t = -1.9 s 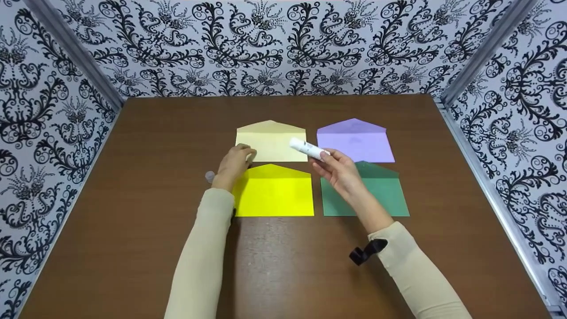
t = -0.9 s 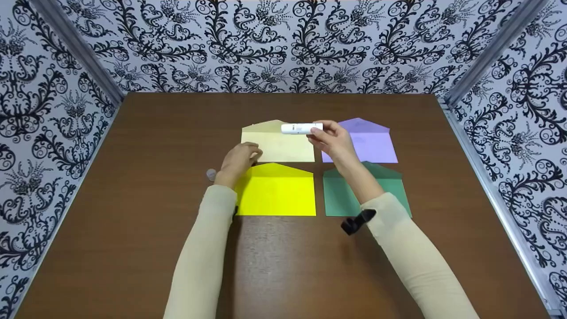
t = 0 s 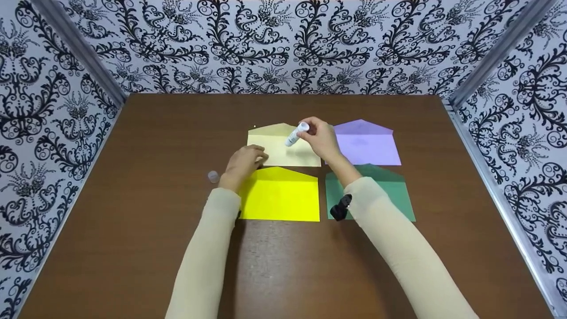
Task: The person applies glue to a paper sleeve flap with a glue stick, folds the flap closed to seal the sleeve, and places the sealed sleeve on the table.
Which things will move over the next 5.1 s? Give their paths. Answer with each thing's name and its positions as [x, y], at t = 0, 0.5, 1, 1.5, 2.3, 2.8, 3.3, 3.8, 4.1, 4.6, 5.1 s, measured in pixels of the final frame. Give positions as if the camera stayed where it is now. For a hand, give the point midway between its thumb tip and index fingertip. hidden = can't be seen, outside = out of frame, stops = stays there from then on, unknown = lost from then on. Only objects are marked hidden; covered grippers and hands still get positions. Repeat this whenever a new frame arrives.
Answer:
white glue stick: [297, 134] [292, 134] [289, 138] [283, 136] [286, 137] [284, 135] [289, 136] [282, 138] [279, 136] [284, 133] [284, 139]
right hand: [300, 131] [293, 134] [288, 136] [283, 133] [287, 134] [284, 134] [288, 133] [281, 136] [279, 135] [284, 131] [283, 136]

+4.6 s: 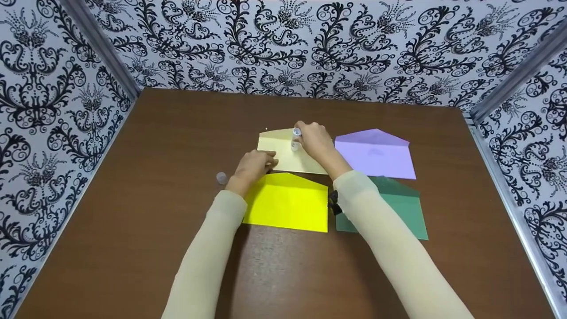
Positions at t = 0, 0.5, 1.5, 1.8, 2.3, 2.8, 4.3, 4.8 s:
white glue stick: [296, 138] [295, 144] [299, 139] [300, 143] [291, 142] [297, 139] [304, 146] [320, 135]
right hand: [296, 136] [295, 142] [300, 137] [300, 141] [292, 141] [299, 138] [308, 144] [327, 135]

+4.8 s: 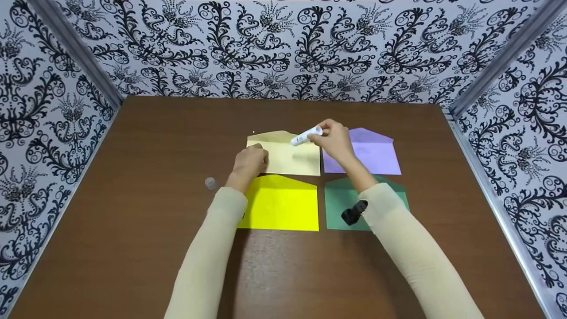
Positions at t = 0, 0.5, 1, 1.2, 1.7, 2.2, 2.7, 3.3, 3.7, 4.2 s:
white glue stick: [307, 136] [323, 133] [333, 131] [337, 132] [344, 130] [345, 132] [345, 133] [349, 135] [354, 135] [361, 136]
left hand: [265, 167] [266, 166] [280, 146] [285, 145] [284, 149] [285, 158] [281, 166] [284, 164] [279, 164] [278, 164]
right hand: [314, 136] [332, 133] [342, 131] [346, 131] [352, 130] [354, 132] [354, 134] [359, 136] [364, 136] [371, 136]

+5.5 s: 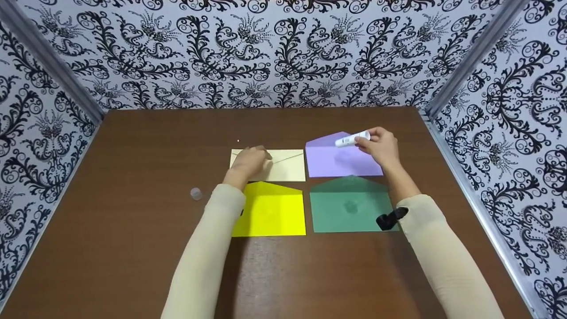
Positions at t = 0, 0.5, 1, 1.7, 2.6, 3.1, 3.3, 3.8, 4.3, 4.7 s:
white glue stick: [353, 139] [354, 140] [354, 140] [359, 145] [347, 148] [347, 146] [348, 145] [354, 146] [351, 149] [343, 148]
left hand: [270, 163] [268, 167] [296, 162] [321, 176] stops
right hand: [362, 139] [363, 140] [364, 140] [364, 143] [349, 144] [349, 141] [351, 141] [358, 142] [354, 146] [345, 144]

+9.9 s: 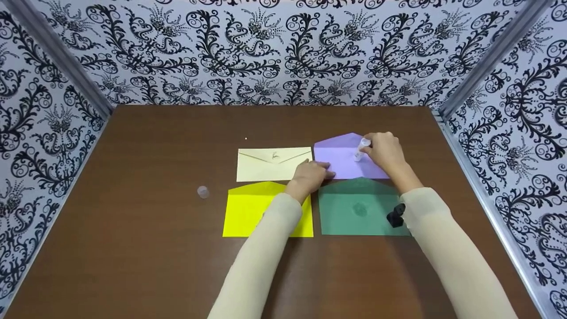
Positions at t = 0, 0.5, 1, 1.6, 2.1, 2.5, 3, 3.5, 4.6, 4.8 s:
white glue stick: [362, 149] [359, 150] [360, 150] [368, 145] [377, 141] [377, 142] [382, 141] stops
left hand: [330, 178] [328, 168] [328, 160] [328, 152] [332, 161] [333, 167] [343, 163] [344, 169] stops
right hand: [364, 146] [362, 147] [363, 147] [376, 143] [389, 140] [390, 140] [395, 140] [395, 143] stops

